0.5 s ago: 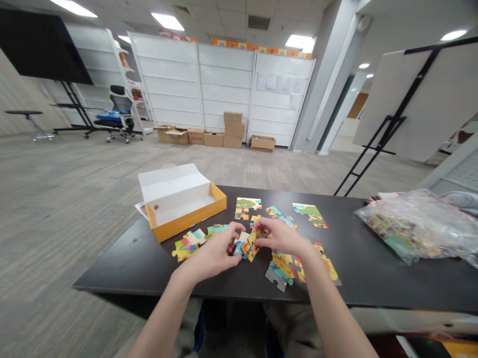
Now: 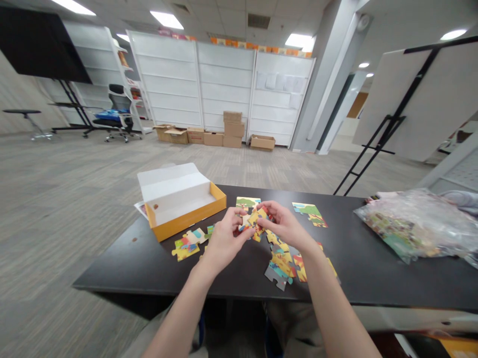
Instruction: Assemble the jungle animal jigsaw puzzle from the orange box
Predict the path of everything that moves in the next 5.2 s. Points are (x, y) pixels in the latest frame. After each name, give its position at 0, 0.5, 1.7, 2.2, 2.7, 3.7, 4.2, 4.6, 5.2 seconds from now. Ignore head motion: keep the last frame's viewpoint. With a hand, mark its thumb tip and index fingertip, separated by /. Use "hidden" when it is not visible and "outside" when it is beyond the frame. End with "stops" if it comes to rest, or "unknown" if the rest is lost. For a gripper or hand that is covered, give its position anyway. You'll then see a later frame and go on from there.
bunch of colorful puzzle pieces: (254, 221) (317, 218) (343, 241) stops
yellow, teal and gray edge puzzle piece: (279, 271) (281, 267) (240, 237) (238, 233) (238, 232) (243, 234) (241, 233) (241, 227) (244, 227)
orange, teal and gray puzzle piece: (257, 221) (257, 221) (257, 221) (257, 222) (259, 228) (258, 235) (258, 233) (255, 228) (256, 228)
left hand: (254, 229)/(247, 217) (283, 293)/(285, 256) (236, 243)/(241, 227) (235, 242)/(239, 225) (234, 239)/(237, 221) (241, 242)/(243, 233) (236, 240)/(238, 225) (236, 233)/(239, 220) (238, 231)/(243, 222)
right hand: (256, 221)/(256, 210) (319, 210)/(318, 206) (285, 218)/(283, 218) (258, 230)/(257, 217) (261, 235)/(258, 222) (263, 242)/(255, 229) (268, 240)/(260, 227) (262, 235)/(256, 224) (263, 235)/(257, 225)

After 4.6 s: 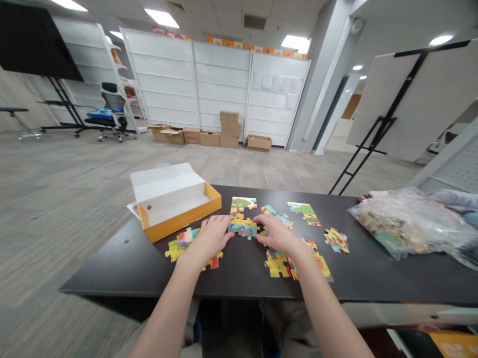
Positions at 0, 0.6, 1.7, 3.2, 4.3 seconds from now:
right hand: (257, 235)/(251, 224) (258, 234)/(252, 225) (259, 231)/(249, 225) (303, 244)/(299, 231) (292, 229)/(292, 224)

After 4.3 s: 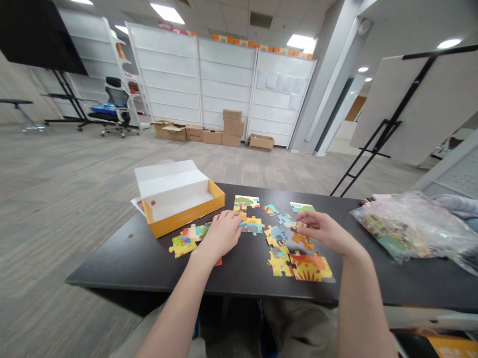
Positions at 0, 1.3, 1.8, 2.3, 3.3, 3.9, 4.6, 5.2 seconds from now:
left hand: (241, 227)/(245, 223) (244, 214)/(246, 205) (247, 217)/(249, 214) (246, 214)/(249, 215) (243, 211)/(245, 206) (208, 224)/(211, 227) (237, 244)/(235, 242) (279, 255)/(274, 245)
right hand: (296, 229)/(295, 224) (277, 215)/(278, 213) (277, 221)/(277, 218) (275, 222)/(275, 221) (285, 219)/(283, 220) (297, 222)/(294, 221) (287, 226)/(293, 216) (295, 230)/(299, 220)

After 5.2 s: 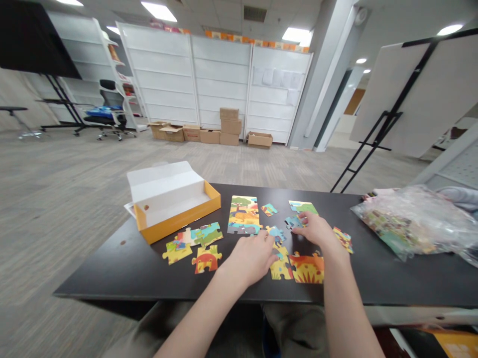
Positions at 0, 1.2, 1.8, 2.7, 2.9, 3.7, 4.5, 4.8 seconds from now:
yellow puzzle piece with blue figure: (274, 235) (228, 208) (235, 215) stops
blue and yellow elephant puzzle piece: (281, 251) (273, 233) (278, 236) (270, 231) (265, 232) (252, 225) (250, 214) (250, 216)
light blue elephant puzzle piece: (294, 223) (293, 219) hidden hidden (294, 226) (291, 223) (268, 214) (268, 215)
left hand: (277, 258)/(272, 247) (227, 216)/(226, 198) (234, 223)/(235, 206) (268, 236)/(269, 219) (261, 235)/(263, 222) (255, 219)/(252, 219) (258, 211)/(248, 205) (261, 215)/(248, 207)
right hand: (294, 229)/(298, 219) (269, 243)/(276, 231) (278, 247)/(278, 231) (276, 224)/(274, 215) (291, 218)/(291, 218) (290, 222)/(295, 221) (268, 214)/(276, 216) (266, 216)/(276, 217)

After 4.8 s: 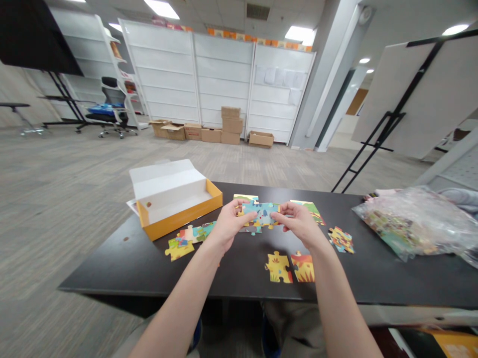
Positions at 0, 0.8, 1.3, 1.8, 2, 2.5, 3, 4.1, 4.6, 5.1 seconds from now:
blue and yellow elephant puzzle piece: (253, 214) (268, 216) (283, 226) (288, 236) (288, 235) (291, 232) (292, 230) (295, 217) stops
light blue elephant puzzle piece: (270, 214) (284, 223) (297, 231) (300, 239) (300, 237) (300, 235) (301, 233) (303, 219) stops
left hand: (263, 213)/(250, 205) (274, 218)/(268, 209) (279, 223)/(282, 216) (286, 243)/(290, 234) (287, 241)/(288, 235) (288, 239)/(292, 236) (292, 239)/(290, 234) (297, 227)/(296, 220) (298, 223)/(300, 216) (298, 221)/(300, 216)
right hand: (268, 214)/(278, 216) (276, 211)/(276, 212) (288, 221)/(291, 220) (288, 228)/(290, 227) (288, 227)/(289, 226) (313, 218)/(309, 219) (311, 234)/(312, 233) (317, 227)/(314, 226) stops

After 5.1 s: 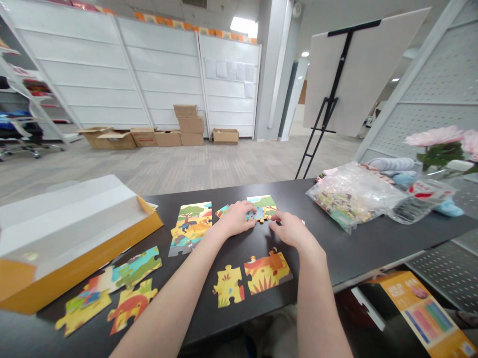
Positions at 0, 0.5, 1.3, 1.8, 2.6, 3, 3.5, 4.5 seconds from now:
teal puzzle piece with orange patch: (223, 212) (223, 212) (223, 212) (223, 212) (229, 210) (179, 258) (173, 283) (179, 268)
left hand: (255, 221)/(258, 214) (257, 219)/(259, 216) (256, 219)/(260, 216) (220, 205)/(222, 201) (225, 210)/(231, 199) (172, 261)/(184, 241) (171, 295)/(174, 264) (176, 280)/(187, 257)
right hand: (271, 223)/(270, 221) (270, 223)/(270, 220) (269, 222)/(270, 221) (273, 221)/(270, 221) (267, 220)/(266, 219) (252, 219)/(252, 219) (249, 224)/(249, 224) (249, 225)/(248, 224)

